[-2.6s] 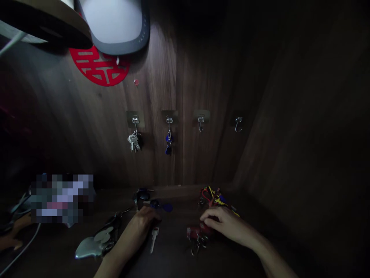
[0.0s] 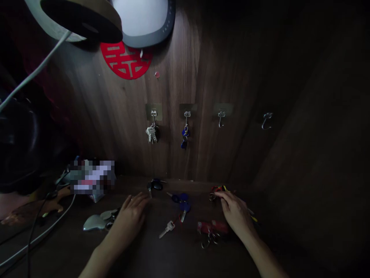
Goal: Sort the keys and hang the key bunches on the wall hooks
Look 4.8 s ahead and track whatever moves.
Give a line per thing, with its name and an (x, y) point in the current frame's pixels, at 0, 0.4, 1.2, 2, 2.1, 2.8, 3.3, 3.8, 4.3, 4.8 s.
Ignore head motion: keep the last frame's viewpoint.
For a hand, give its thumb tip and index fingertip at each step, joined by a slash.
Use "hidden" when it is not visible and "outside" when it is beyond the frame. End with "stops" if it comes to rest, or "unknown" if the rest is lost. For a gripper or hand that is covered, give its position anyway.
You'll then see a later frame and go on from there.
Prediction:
key bunch with blue fobs: (182, 202) (181, 208) (173, 206) stops
keys with yellow and brown cord: (220, 192) (232, 191) (241, 196) (252, 196) (243, 195) (215, 199) (215, 199) (215, 199) (223, 197) (222, 196)
multicolored braided cord: (252, 215) (250, 215) (247, 213) (261, 219) (256, 219) (249, 207) (268, 187) (254, 191) (258, 209) (258, 209)
left hand: (139, 214)/(152, 201) (178, 210)/(184, 201) (156, 191)/(158, 188) (158, 193)/(159, 190) (159, 193)/(160, 190) (159, 193)/(160, 191) (159, 193)/(160, 191) (158, 193)/(160, 190) (153, 188)/(156, 186) (165, 195)/(166, 198)
right hand: (223, 199)/(214, 194) (239, 198)/(231, 188) (244, 203)/(241, 190) (257, 186)/(253, 183) (249, 188)/(244, 183) (253, 193)/(251, 188) (271, 187)/(268, 182) (260, 189)/(254, 187) (227, 198)/(223, 198) (225, 195)/(222, 199)

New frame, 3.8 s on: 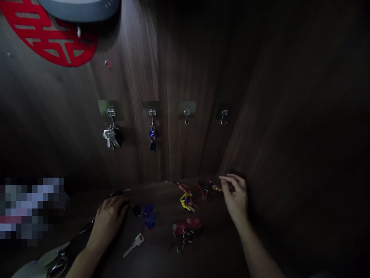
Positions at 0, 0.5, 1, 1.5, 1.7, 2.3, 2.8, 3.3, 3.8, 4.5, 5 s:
key bunch with blue fobs: (148, 215) (148, 215) (148, 215) (140, 202) (139, 203) (144, 210) (161, 162) (151, 151) (159, 201) (150, 226) (139, 219)
keys with yellow and brown cord: (186, 198) (194, 194) (190, 197) (186, 196) stops
multicolored braided cord: (217, 188) (214, 204) stops
left hand: (125, 206)/(129, 201) (119, 202)/(124, 198) (134, 207)/(135, 209) (130, 196)/(131, 201) (133, 199)/(134, 204) (140, 203)/(141, 205) (137, 199)/(139, 204) (134, 197)/(136, 201) (135, 198)/(136, 201) (148, 222)/(156, 216) (138, 211)/(142, 214)
right hand: (223, 180)/(219, 178) (198, 194)/(194, 194) (195, 192)/(193, 196) (189, 197)/(187, 201) (179, 203)/(176, 206) (148, 204)/(147, 207) (156, 152)/(158, 156) (153, 140)/(155, 143) (149, 188)/(152, 192) (165, 217)/(157, 217) (186, 233)/(179, 231)

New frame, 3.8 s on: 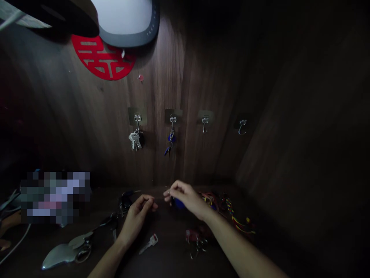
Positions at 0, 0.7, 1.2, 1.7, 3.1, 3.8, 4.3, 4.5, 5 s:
key bunch with blue fobs: (178, 203) (168, 227) (159, 218) stops
key ring with red tag: (203, 239) (202, 235) (201, 233) (192, 222) (166, 216) (176, 157) (170, 152) (170, 151) (171, 157)
left hand: (155, 198)/(155, 202) (165, 223)/(173, 219) (155, 211)/(158, 215) (153, 210)/(160, 210) (166, 212)/(171, 200) (163, 209)/(165, 208) (162, 210)/(166, 209) stops
right hand: (169, 190)/(171, 194) (181, 221)/(173, 220) (202, 240)/(195, 237) (195, 212)/(190, 213) (170, 207)/(162, 206) (173, 143)/(174, 142) (169, 136)/(174, 134) (171, 142)/(175, 135) (182, 169)/(181, 160)

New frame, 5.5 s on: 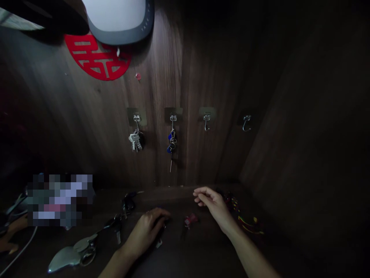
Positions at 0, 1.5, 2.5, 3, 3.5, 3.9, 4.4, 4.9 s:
key bunch with blue fobs: (153, 216) (153, 216) (153, 216) (153, 216) (153, 216) (153, 216) (153, 216) (148, 209)
key ring with red tag: (190, 222) (172, 218) (183, 168) (177, 155) (174, 157) stops
left hand: (165, 218)/(171, 219) (171, 220)/(173, 222) (162, 211)/(165, 211) (160, 208)/(163, 209) (153, 201)/(156, 202) (145, 198)/(148, 197) (149, 213)/(149, 214) (150, 198)/(150, 203)
right hand: (197, 193)/(195, 194) (175, 213)/(175, 215) (183, 147)/(186, 144) (176, 133)/(181, 131) (177, 158)/(180, 154) (178, 205)/(176, 200) (177, 215)/(173, 217) (178, 215)/(172, 218)

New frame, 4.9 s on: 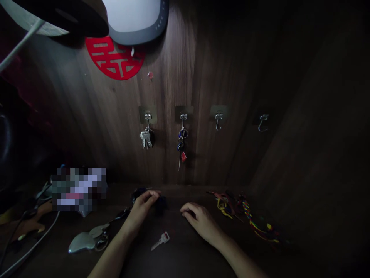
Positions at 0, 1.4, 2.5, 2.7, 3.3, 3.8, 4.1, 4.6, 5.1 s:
key bunch with blue fobs: (160, 203) (183, 217) (174, 220) (183, 204) (191, 158) (185, 139) stops
keys with yellow and brown cord: (223, 204) (223, 204) (223, 204) (223, 204) (223, 204) (223, 204) (223, 204) (223, 204) (206, 210)
left hand: (159, 194)/(159, 199) (175, 213)/(178, 202) (176, 210)/(175, 218) (161, 194)/(165, 196) (161, 194)/(162, 196) (161, 194)/(162, 196) (160, 194)/(162, 196) (165, 197)/(166, 199) (169, 198)/(169, 200)
right hand: (186, 213)/(180, 215) (183, 203)/(182, 199) (182, 207)/(177, 198) (190, 198)/(189, 190) (192, 145)/(195, 140) (185, 127)/(186, 124) (190, 141)/(189, 135) (228, 179)/(224, 177) (206, 207)/(198, 205)

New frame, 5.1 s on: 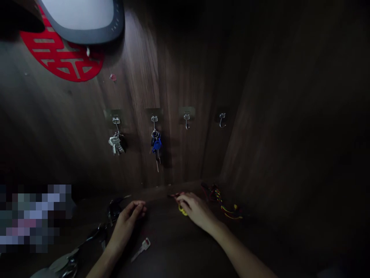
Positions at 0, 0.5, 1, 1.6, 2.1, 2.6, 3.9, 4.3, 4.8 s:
keys with yellow and brown cord: (182, 205) (167, 218) (167, 218) (167, 218) (167, 218) (167, 218) (167, 218) (167, 218) (159, 212)
key ring with black clip: (208, 191) (208, 186) (197, 188) (165, 211) (161, 214) (188, 163) (187, 139) stops
left hand: (145, 202)/(146, 204) (145, 203)/(146, 205) (147, 204)/(147, 206) (158, 217)/(161, 209) (157, 217)/(160, 215) (151, 211)/(152, 200) (151, 212)/(154, 204) (146, 210)/(151, 205) (140, 208)/(145, 206)
right hand: (183, 203)/(176, 202) (208, 187)/(203, 184) (196, 189)/(194, 188) (168, 207)/(166, 210) (163, 221)/(162, 220) (187, 159)/(187, 161) (188, 168)/(189, 167) (187, 193)/(187, 194) (158, 249)/(151, 244)

